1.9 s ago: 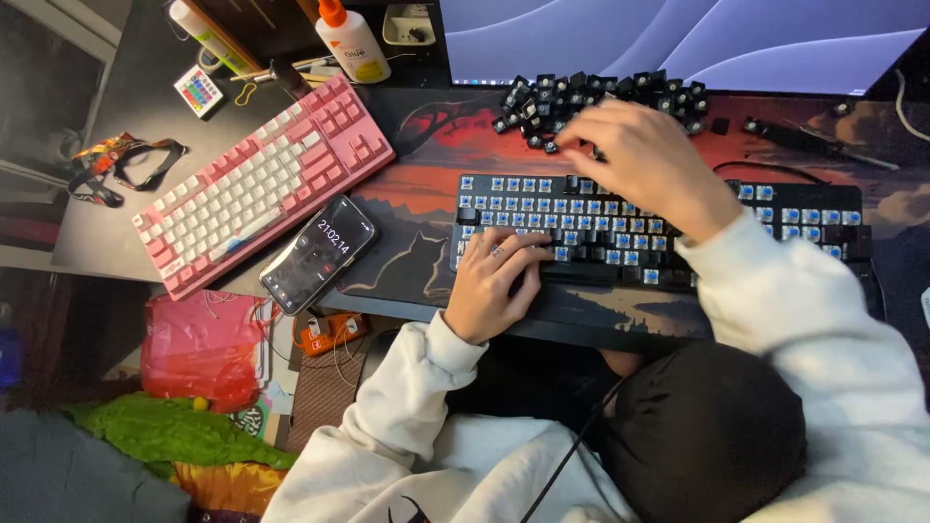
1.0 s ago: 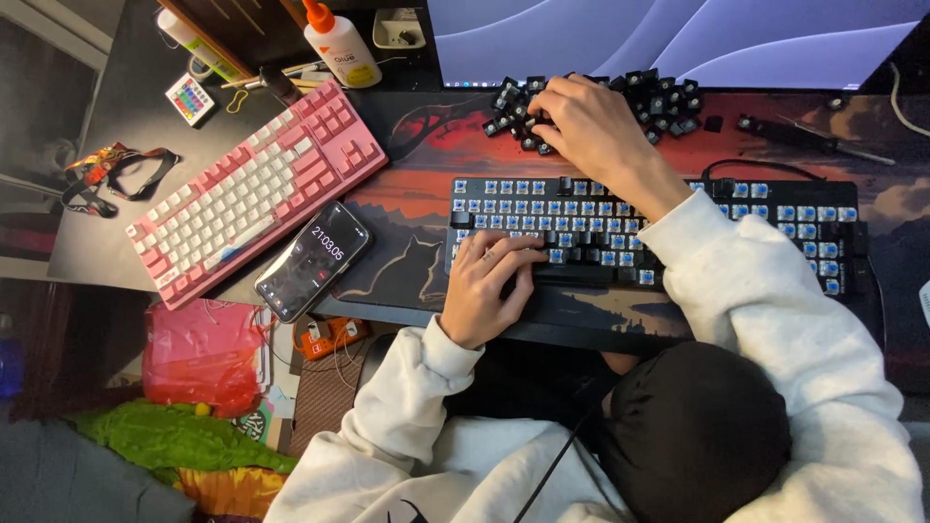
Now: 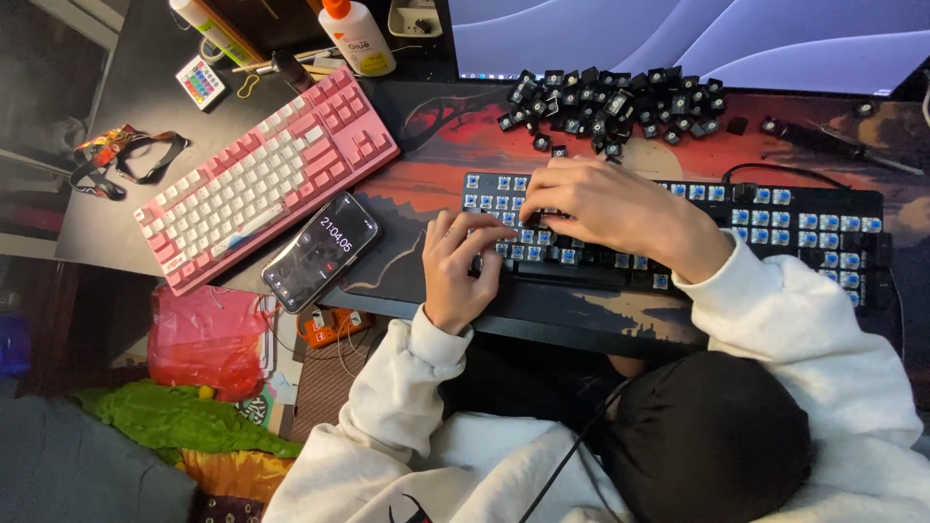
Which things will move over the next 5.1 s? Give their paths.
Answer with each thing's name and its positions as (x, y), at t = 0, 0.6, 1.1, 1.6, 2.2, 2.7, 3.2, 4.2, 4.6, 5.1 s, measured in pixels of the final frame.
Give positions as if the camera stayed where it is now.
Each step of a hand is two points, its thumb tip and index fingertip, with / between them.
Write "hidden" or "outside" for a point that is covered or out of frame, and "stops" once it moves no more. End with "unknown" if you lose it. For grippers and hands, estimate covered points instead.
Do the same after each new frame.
black keycap: (541, 142) (541, 142) (541, 142) (541, 142) (542, 141) (558, 138) (584, 154) (588, 187) (583, 191) (576, 191)
left hand: (486, 241)/(514, 239) (487, 247)/(523, 240) (483, 250)/(516, 244) (495, 249)/(529, 240) (500, 240)/(532, 235) (500, 253)/(535, 235) (501, 257)/(537, 239) (487, 242)/(492, 200) (504, 240)/(508, 205) (532, 246)/(534, 204)
right hand: (547, 224)/(523, 213) (535, 242)/(526, 233) (530, 241)/(528, 230) (531, 243)/(524, 230) (542, 153)/(546, 130) (572, 147)/(547, 128) (586, 175)/(573, 144) (595, 198)/(588, 184) (589, 200)/(580, 189) (581, 196)/(570, 180)

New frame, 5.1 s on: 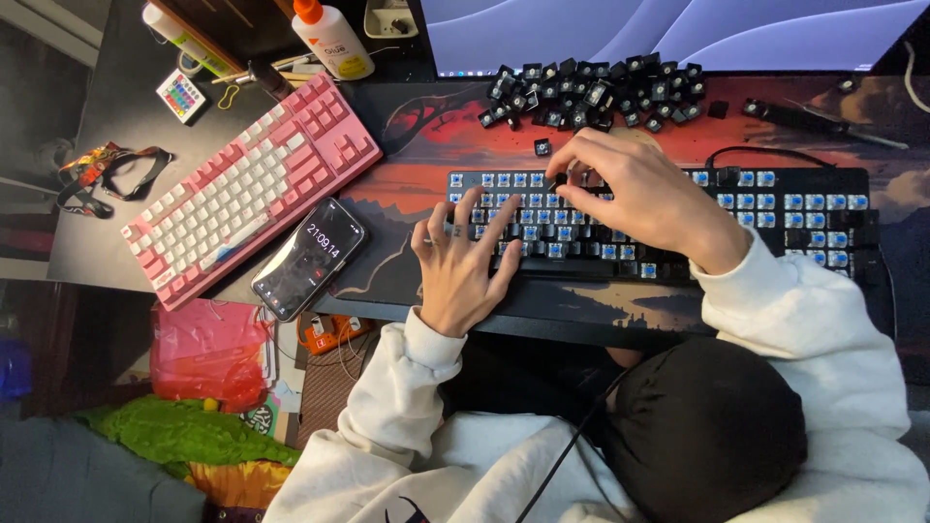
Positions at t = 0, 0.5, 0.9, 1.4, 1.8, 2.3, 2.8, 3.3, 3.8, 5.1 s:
black keycap: (542, 147) (542, 147) (542, 147) (542, 147) (542, 147) (542, 147) (542, 129) (581, 159) (526, 223) (497, 244)
left hand: (518, 242)/(517, 199) (509, 239)/(512, 199) (503, 238)/(505, 204) (502, 238)/(502, 207) (501, 237)/(502, 209) (502, 237)/(501, 208) (502, 236)/(501, 207) (502, 238)/(501, 210) (466, 238)/(488, 227) (465, 247)/(495, 247)
right hand: (562, 189)/(550, 174) (551, 208)/(543, 200) (571, 203)/(562, 194) (577, 204)/(566, 175) (575, 206)/(573, 205) (558, 162)/(561, 164) (542, 135)/(526, 127) (588, 158)/(573, 142) (533, 235)/(523, 214) (514, 256)/(515, 248)

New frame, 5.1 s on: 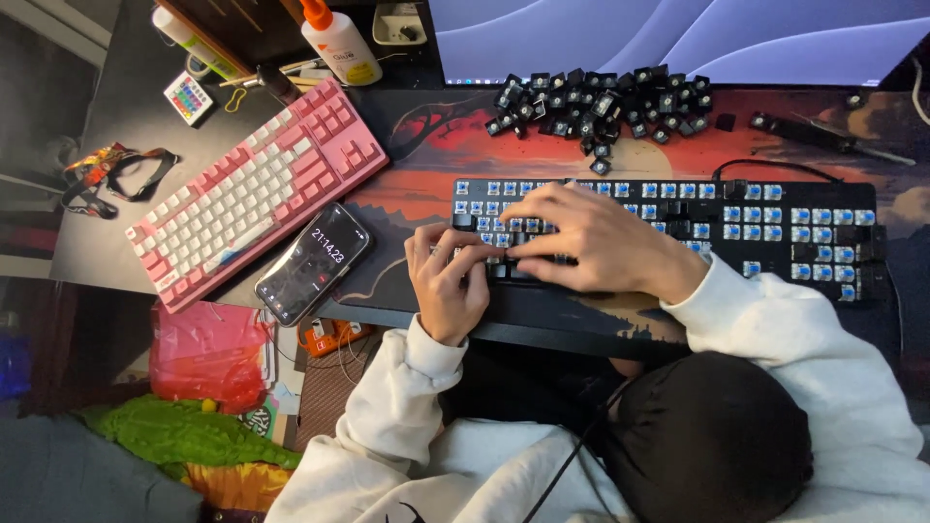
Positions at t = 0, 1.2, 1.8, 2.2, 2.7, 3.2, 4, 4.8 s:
black keycap: hidden (547, 136) (481, 207) stops
black keycap: hidden hidden hidden hidden hidden hidden (546, 126) (523, 173)
left hand: (469, 256)/(500, 257) (475, 247)/(502, 255) (465, 245)/(474, 211) (467, 244)/(469, 205) (466, 244)/(466, 206) (466, 245)/(465, 206) (471, 244)/(470, 204) (475, 246)/(471, 202)
right hand: (518, 266)/(519, 258) (542, 149)/(552, 123) (494, 205)/(479, 201) (486, 208)/(473, 194) (484, 212)/(481, 211) (483, 211)/(480, 212) (550, 147)/(548, 102) (528, 188)/(533, 174)

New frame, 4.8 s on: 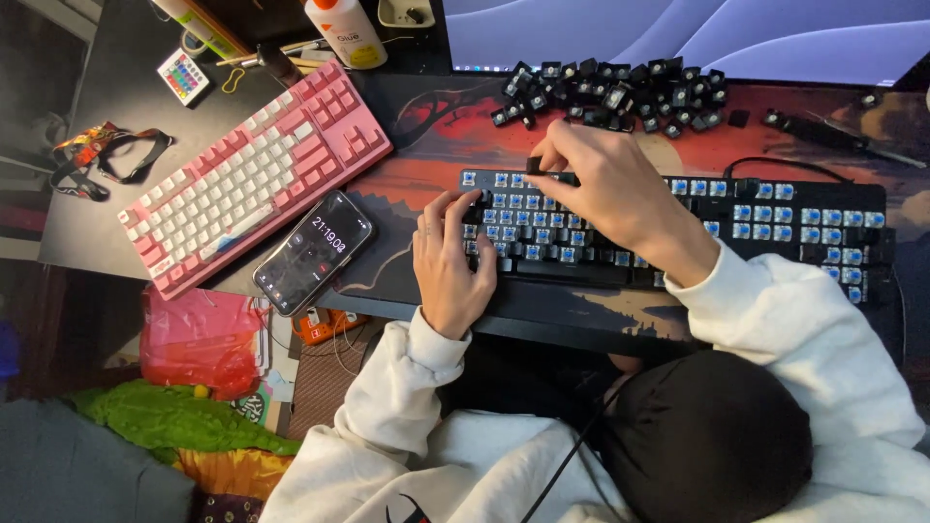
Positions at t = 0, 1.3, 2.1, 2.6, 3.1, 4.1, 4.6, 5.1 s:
black keycap: (535, 166) (494, 229) hidden hidden hidden hidden hidden hidden
left hand: (482, 239)/(480, 194) (464, 246)/(495, 235) (474, 251)/(504, 241) (475, 238)/(494, 237) (476, 215)/(489, 229) (486, 225)/(507, 220) (483, 227)/(504, 221) (480, 230)/(504, 222)
right hand: (539, 181)/(545, 167) (498, 240)/(494, 227) (589, 191)/(575, 184) unknown

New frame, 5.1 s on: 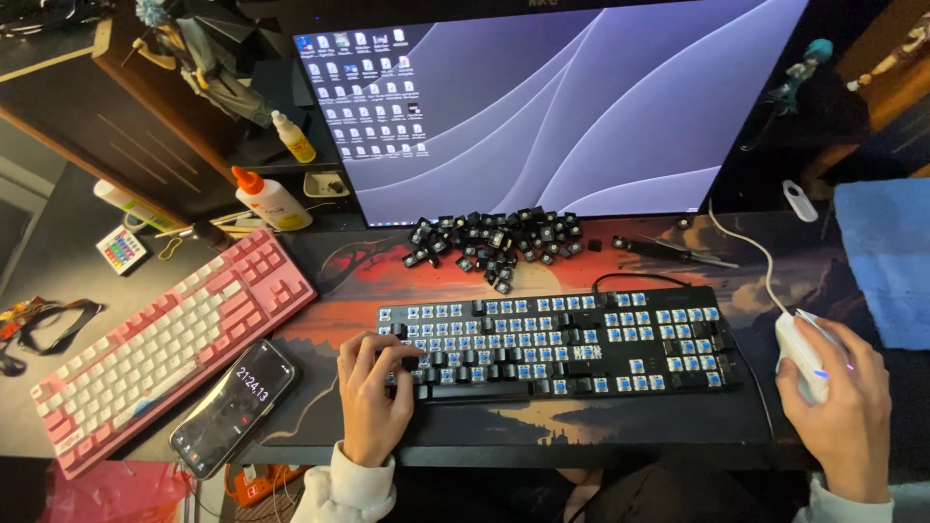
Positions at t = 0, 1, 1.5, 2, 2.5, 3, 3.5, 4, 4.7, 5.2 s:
left hand: (396, 365)/(417, 355) (383, 370)/(406, 349) (385, 367)/(405, 348) (386, 369)/(405, 350) (384, 369)/(406, 350) (383, 371)/(407, 349) (381, 373)/(408, 347) (383, 375)/(408, 346) (382, 375)/(406, 340) (382, 374)/(400, 331)
right hand: (794, 363)/(799, 324) (807, 359)/(827, 324) (808, 359)/(829, 323) (812, 359)/(836, 323) stops

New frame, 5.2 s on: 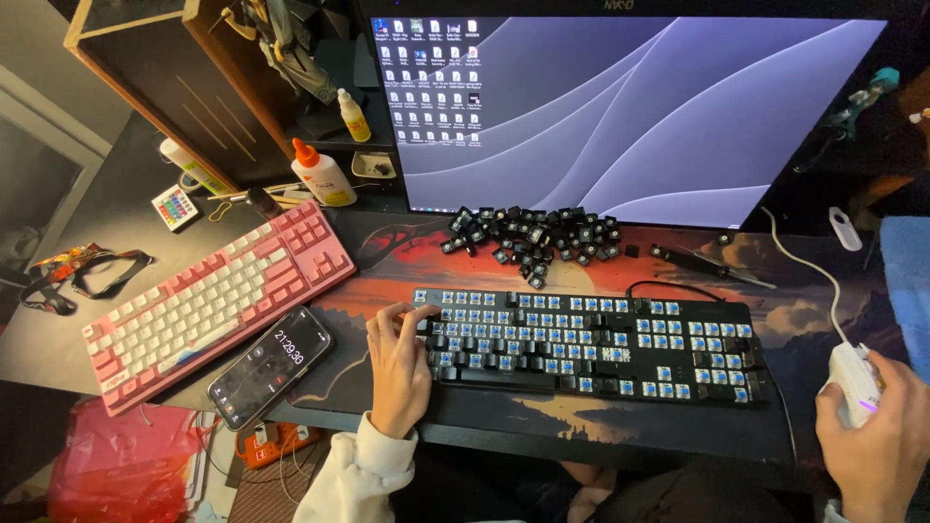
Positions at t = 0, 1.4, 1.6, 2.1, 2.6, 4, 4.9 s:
left hand: (414, 352)/(437, 313) (403, 345)/(419, 335) (405, 345)/(423, 334) (407, 340)/(423, 337) (406, 342)/(424, 344) stops

